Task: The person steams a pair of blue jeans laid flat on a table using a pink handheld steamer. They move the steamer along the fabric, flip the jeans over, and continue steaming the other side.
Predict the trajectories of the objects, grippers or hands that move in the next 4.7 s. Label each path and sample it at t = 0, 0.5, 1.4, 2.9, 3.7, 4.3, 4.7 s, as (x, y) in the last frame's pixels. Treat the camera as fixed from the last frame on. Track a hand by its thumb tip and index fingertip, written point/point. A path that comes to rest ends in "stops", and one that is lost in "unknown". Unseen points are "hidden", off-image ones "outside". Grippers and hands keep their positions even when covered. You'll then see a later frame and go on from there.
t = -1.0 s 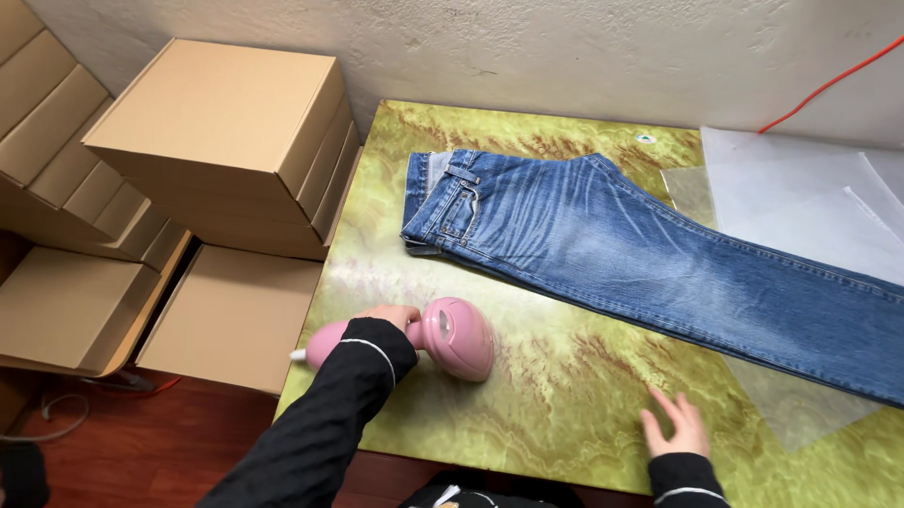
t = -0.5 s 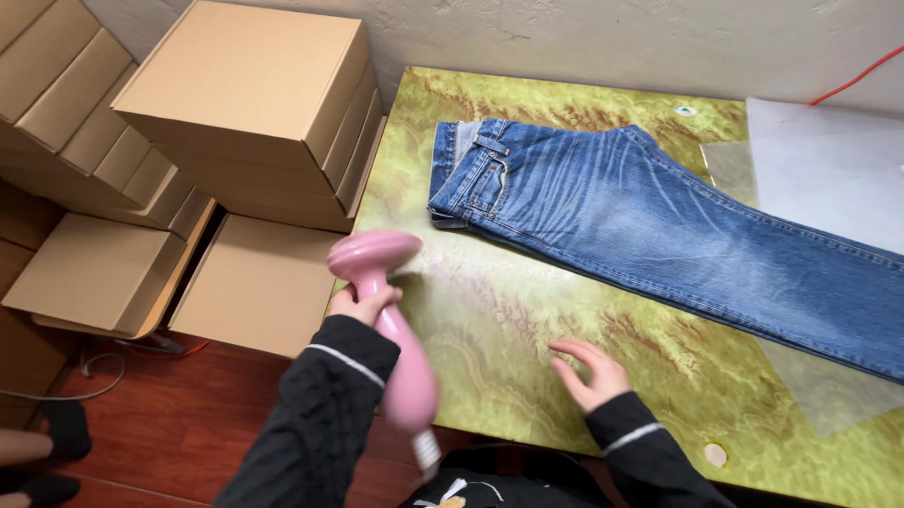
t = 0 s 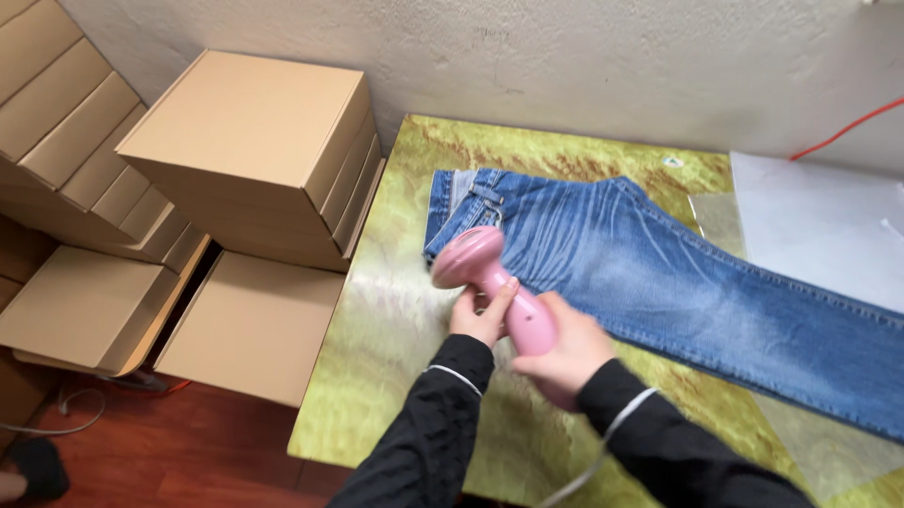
pink handheld steamer: (508, 298) (510, 177) (610, 197) (823, 279) (672, 221) (535, 183) (471, 172)
left hand: (515, 284)/(493, 284) (499, 286)/(489, 256) (500, 287)/(485, 248) (855, 242)/(796, 274) (674, 235)/(668, 226) (534, 198)/(536, 188) (468, 188)/(468, 179)
right hand: (502, 370)/(523, 310) (540, 219)/(525, 176) (641, 236)/(621, 203) (795, 302)/(824, 290) (690, 320)/(708, 301) (698, 322)/(711, 302) (701, 323)/(713, 303)

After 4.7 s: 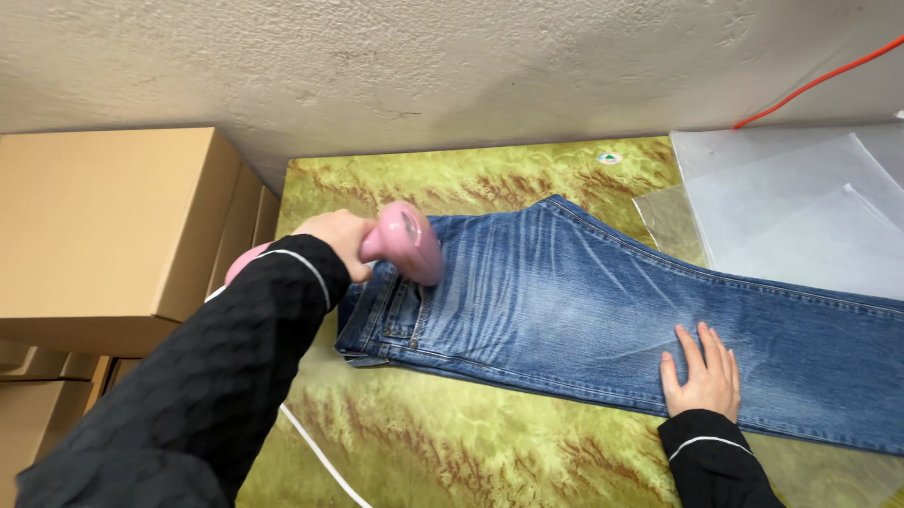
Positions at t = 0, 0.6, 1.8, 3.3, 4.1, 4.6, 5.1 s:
pink handheld steamer: (362, 248) (295, 309) (621, 307) outside outside outside outside
left hand: (361, 272)/(361, 256) (314, 294)/(301, 288) (431, 379)/(418, 341) (619, 364)/(597, 322) outside outside outside
right hand: (665, 359)/(674, 332) (565, 343)/(579, 310) (650, 362)/(630, 288) outside outside outside outside

